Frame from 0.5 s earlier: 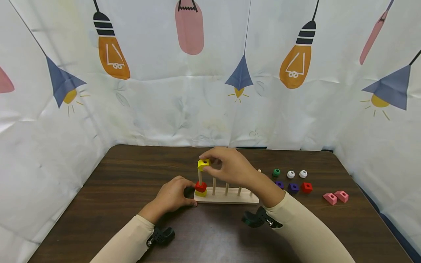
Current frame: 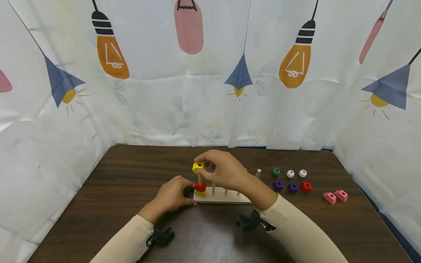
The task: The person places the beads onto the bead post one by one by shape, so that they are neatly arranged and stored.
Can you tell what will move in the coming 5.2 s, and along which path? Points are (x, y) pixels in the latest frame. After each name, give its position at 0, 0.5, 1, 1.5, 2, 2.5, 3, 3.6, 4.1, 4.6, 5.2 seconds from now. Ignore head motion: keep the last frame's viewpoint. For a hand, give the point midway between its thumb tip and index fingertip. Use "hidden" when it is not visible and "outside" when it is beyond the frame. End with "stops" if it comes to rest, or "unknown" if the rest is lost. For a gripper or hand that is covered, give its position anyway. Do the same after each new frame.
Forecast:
yellow cube bead: (199, 167) (198, 172) (199, 176) (200, 181) stops
right hand: (189, 169) (188, 173) (190, 169) (199, 169) (200, 178) (210, 195) (231, 203) (251, 203) (269, 192) (274, 187) (270, 184)

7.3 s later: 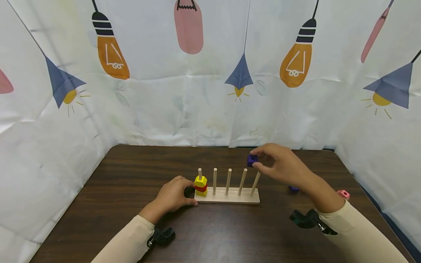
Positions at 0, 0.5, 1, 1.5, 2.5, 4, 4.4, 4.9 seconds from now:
purple cube bead: (253, 160) (239, 162) (225, 164) (217, 166) (214, 175) (214, 190) stops
right hand: (248, 162) (233, 165) (219, 166) (211, 168) (206, 174) (214, 179) (214, 181) (216, 187)

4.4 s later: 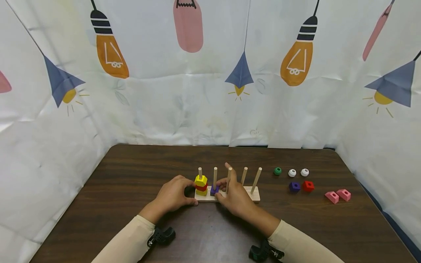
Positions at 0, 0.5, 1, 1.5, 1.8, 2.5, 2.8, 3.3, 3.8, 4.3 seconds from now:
purple cube bead: (295, 187) (295, 187) (295, 187) (295, 187) (295, 187) (294, 187) (291, 187) (286, 185) (278, 174) (272, 167)
right hand: (214, 180) (216, 187) (225, 200) (248, 203) (266, 195) (287, 188) (285, 188) (281, 187) (274, 178) (268, 170)

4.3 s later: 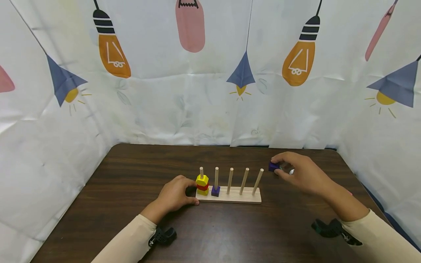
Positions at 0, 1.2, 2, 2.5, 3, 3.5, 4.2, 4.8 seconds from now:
purple cube bead: (274, 167) (254, 163) (237, 166) (228, 167) (220, 167) (216, 168) (216, 173) (216, 180)
right hand: (269, 170) (249, 166) (231, 169) (222, 169) (214, 169) (209, 171) (207, 171) (215, 169)

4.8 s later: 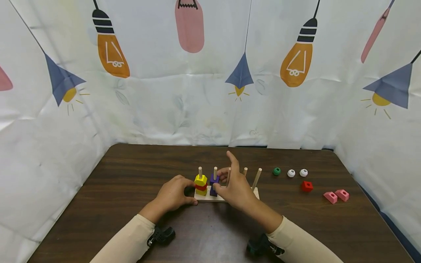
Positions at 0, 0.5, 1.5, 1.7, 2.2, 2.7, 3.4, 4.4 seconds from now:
red cube bead: (307, 186) (307, 186) (307, 186) (307, 186) (307, 186) (307, 186) (303, 185) (290, 180)
right hand: (214, 169) (214, 176) (225, 202) (234, 206) (267, 199) (294, 187) (298, 187) (285, 182)

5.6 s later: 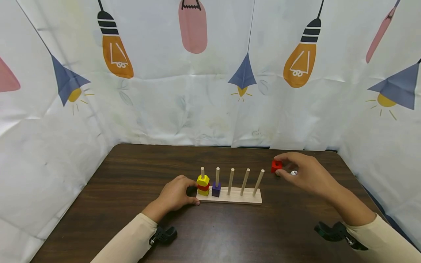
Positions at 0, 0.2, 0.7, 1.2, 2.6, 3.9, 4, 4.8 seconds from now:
red cube bead: (277, 167) (273, 164) (263, 161) (248, 162) (221, 165) (217, 174) (217, 177) (217, 183)
right hand: (272, 170) (268, 167) (257, 163) (242, 164) (214, 167) (213, 168) (215, 169) (217, 177)

